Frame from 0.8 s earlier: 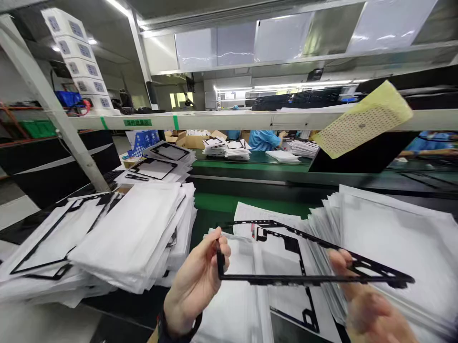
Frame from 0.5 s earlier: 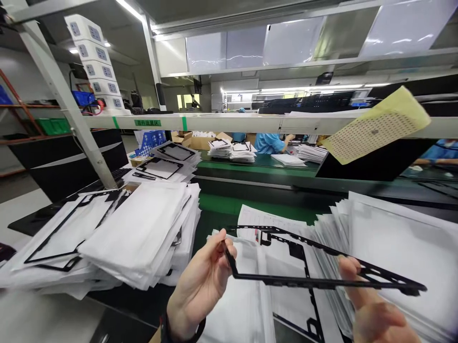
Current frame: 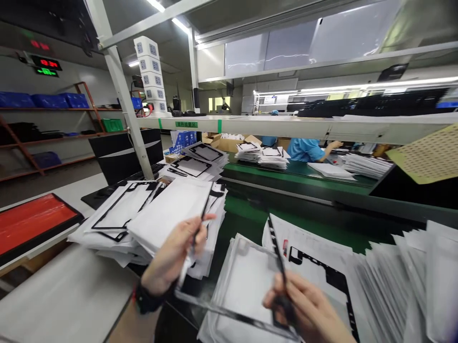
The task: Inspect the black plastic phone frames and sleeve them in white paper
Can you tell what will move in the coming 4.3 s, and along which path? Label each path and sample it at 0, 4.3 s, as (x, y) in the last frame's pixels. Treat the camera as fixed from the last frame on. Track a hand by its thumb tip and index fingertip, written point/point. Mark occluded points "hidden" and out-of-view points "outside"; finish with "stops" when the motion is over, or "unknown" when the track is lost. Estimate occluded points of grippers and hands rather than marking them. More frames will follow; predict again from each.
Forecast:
black plastic frame: (235, 267) (285, 171)
stack of white sleeves and black frames: (179, 221) (286, 183)
left hand: (205, 215)/(211, 217) (294, 187)/(296, 181)
right hand: (263, 264)/(255, 278) (304, 188)/(302, 187)

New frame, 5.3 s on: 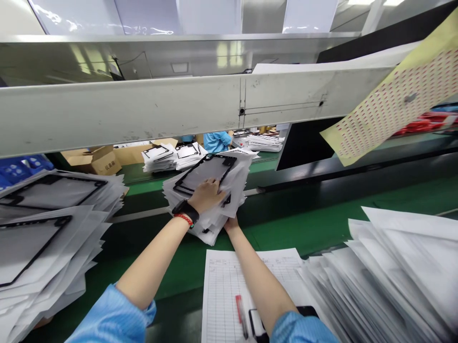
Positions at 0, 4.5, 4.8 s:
black plastic frame: (206, 175) (226, 151) (229, 152)
stack of white sleeves and black frames: (209, 193) (229, 169) (232, 170)
left hand: (225, 192)/(223, 185) (188, 249)/(186, 242) (187, 249)/(185, 243)
right hand: (227, 196)/(223, 193) (233, 174)/(230, 174) (237, 173)/(234, 173)

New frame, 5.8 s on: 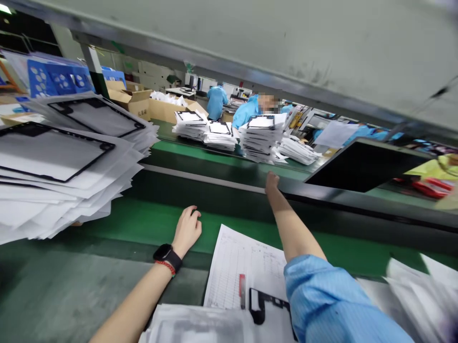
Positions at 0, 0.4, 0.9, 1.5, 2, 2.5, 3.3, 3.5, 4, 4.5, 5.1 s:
white paper sleeve: (200, 326) (200, 326) (200, 326) (200, 326) (200, 326) (200, 326) outside outside outside stops
left hand: (204, 216)/(202, 209) (202, 208)/(199, 199) (192, 285)/(190, 256) outside outside outside unknown
right hand: (261, 159)/(261, 158) (238, 218)/(239, 211) unknown

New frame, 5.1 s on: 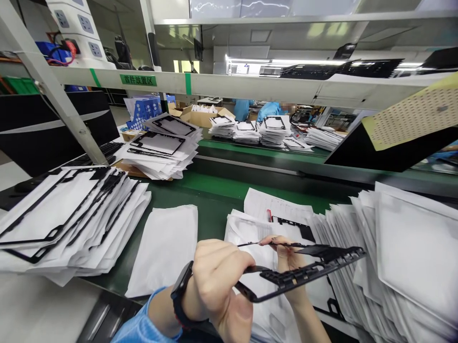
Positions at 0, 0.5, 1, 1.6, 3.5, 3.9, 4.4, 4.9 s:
black plastic frame: (297, 267) (274, 240) (259, 290) (252, 292) (213, 299) (234, 266) (255, 248) (288, 276)
left hand: (247, 298)/(258, 280) (229, 224)/(233, 209) (270, 305)/(272, 304) outside/(266, 305) (98, 248)/(142, 252) (164, 222)/(181, 206) (207, 234)/(211, 243) (225, 263)/(219, 257)
right hand: (279, 243)/(269, 244) (295, 249)/(284, 248) (321, 304)/(301, 289) (317, 301)/(293, 289) outside (318, 290)/(289, 302) (353, 308)/(315, 266) outside/(311, 269)

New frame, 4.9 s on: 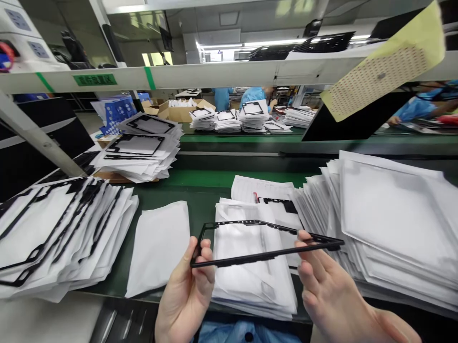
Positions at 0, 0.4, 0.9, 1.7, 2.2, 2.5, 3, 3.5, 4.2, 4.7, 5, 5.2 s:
black plastic frame: (261, 243) (251, 243) (190, 255) (234, 201) (232, 212) (177, 201) (155, 248) (155, 248) hidden hidden hidden hidden
white paper sleeve: (252, 255) (252, 255) (252, 255) (252, 255) (252, 255) (252, 255) (251, 246) (275, 266) (165, 237) (160, 237) stops
black plastic frame: hidden hidden hidden hidden hidden hidden hidden hidden (269, 242) (272, 265) (288, 257) (294, 266)
left hand: (203, 243)/(198, 240) (194, 255)/(203, 251) (216, 283)/(217, 269) (207, 238)/(205, 233) (205, 249)/(205, 243) (151, 245)/(152, 242) (144, 255)/(138, 253) (230, 232)/(228, 224) (139, 226)/(133, 221) (153, 219)/(153, 210) unknown
right hand: (384, 313)/(284, 234) (344, 264)/(287, 227) (250, 223)/(233, 243) (258, 237)/(252, 233) (262, 252)/(252, 242) (266, 245)/(271, 250) (274, 238)/(272, 241) (290, 239)/(292, 238) (302, 242)/(294, 259) (306, 256)/(297, 274) (294, 259)/(281, 267) (290, 261)/(276, 262)

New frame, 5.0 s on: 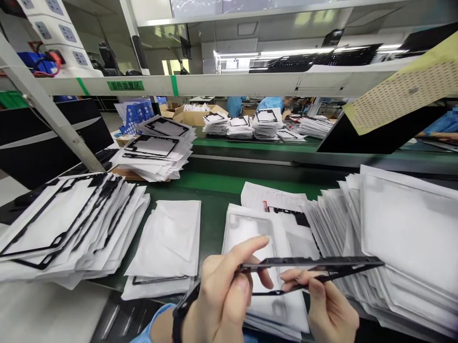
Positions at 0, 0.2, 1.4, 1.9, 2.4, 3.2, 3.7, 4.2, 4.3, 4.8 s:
black plastic frame: (304, 273) (314, 284) (252, 285) (238, 251) (227, 270) (218, 252) (243, 216) (255, 236) (257, 241) (290, 244)
right hand: (311, 276)/(296, 284) (307, 278)/(290, 276) (312, 301)/(290, 288) (303, 266)/(304, 267) outside/(314, 309) (301, 289)/(264, 289) (298, 226)/(288, 233) (354, 301)/(313, 247) (360, 309)/(309, 248) unknown

